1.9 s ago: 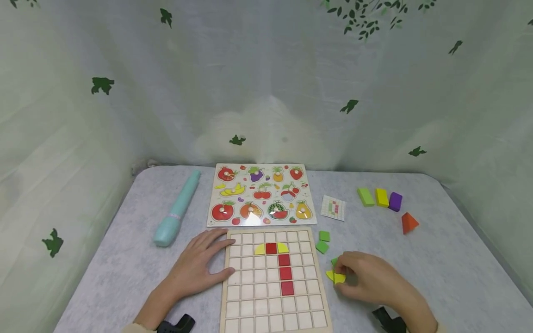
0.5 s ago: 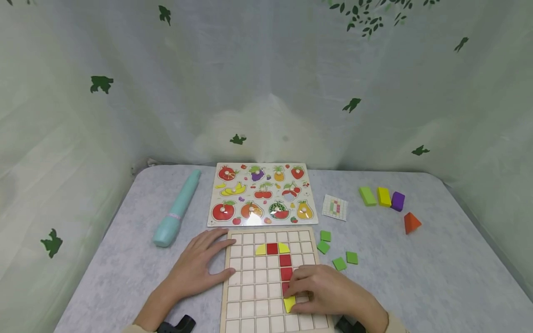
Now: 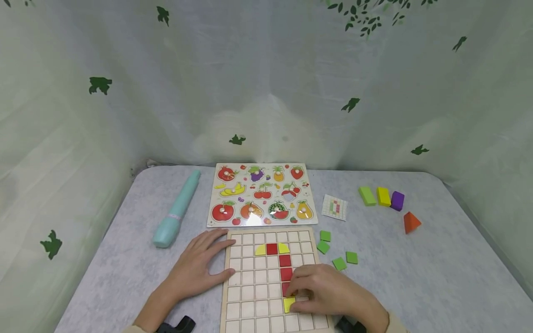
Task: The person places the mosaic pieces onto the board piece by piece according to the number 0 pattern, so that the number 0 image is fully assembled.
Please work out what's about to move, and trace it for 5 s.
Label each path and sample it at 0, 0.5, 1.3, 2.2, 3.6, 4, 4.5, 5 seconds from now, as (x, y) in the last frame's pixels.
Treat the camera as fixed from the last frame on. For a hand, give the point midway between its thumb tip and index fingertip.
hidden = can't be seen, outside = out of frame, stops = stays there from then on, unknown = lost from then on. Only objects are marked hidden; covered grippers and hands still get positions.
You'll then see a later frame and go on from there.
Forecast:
green square tile: (325, 236) (325, 236) (331, 239) (300, 263) (276, 306) stops
right hand: (280, 303) (305, 256) (323, 241) (291, 264) (268, 301) (290, 269) (311, 248) (323, 273)

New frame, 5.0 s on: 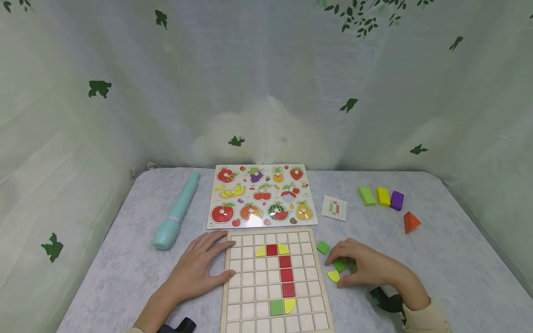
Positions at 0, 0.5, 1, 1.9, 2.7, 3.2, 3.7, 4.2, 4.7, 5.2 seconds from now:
yellow quarter-circle tile: (334, 276) (329, 268) (329, 266) (281, 282) (263, 306) stops
right hand: (323, 274) (318, 271) (317, 269) (271, 286) (250, 311) (250, 310) (264, 293) (297, 255) (312, 248) (314, 246)

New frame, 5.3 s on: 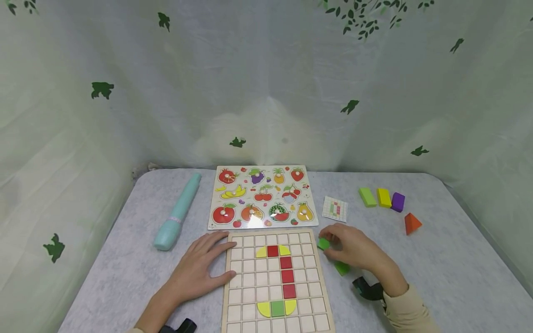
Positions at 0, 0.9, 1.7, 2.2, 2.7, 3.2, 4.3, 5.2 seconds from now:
green square tile: (323, 243) (279, 271) (263, 294) stops
green square tile: (353, 258) (353, 258) (353, 258) (353, 258) (353, 258) hidden (351, 256) (324, 244)
right hand: (315, 246) (271, 272) (255, 297) (255, 294) (277, 272) (312, 247) (340, 254) (314, 246)

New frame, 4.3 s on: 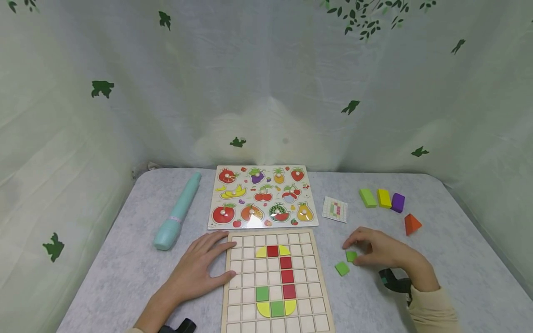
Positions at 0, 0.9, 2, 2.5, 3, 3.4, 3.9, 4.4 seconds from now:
green square tile: (351, 256) (324, 245) (268, 277) (261, 280) stops
green square tile: (341, 268) (341, 268) (341, 268) (341, 268) (341, 268) (341, 268) (341, 268) (335, 259)
right hand: (340, 255) (314, 246) (258, 279) (253, 281) (265, 275) (293, 264) (324, 259) (326, 258)

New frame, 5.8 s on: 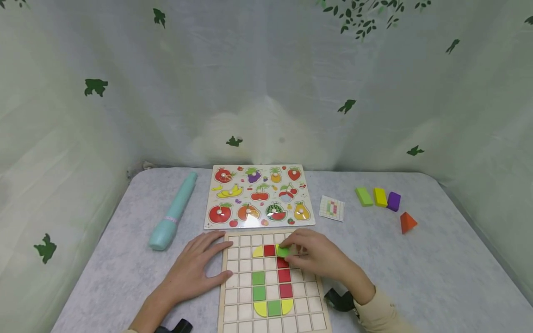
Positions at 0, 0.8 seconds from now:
green square tile: (283, 252) (258, 264)
right hand: (276, 254) (252, 269)

